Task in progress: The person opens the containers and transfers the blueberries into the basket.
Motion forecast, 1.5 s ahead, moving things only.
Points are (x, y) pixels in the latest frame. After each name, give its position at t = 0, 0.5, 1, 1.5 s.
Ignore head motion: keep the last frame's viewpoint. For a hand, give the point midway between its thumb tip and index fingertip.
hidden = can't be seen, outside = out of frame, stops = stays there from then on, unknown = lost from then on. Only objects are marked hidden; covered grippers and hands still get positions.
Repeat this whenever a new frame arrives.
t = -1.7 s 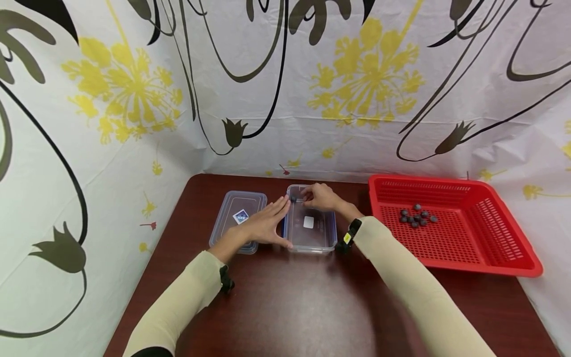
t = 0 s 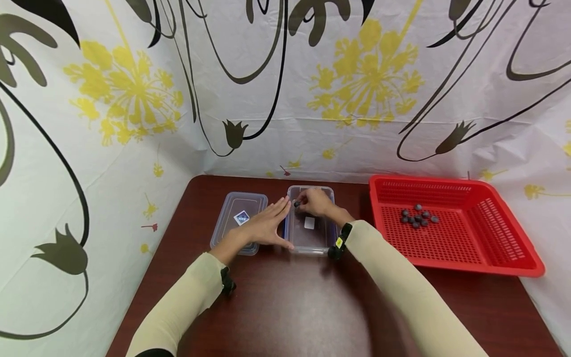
dark blueberry: (297, 204) (319, 199) (369, 198) (411, 202)
right hand: (303, 205) (326, 201) (375, 201) (416, 204)

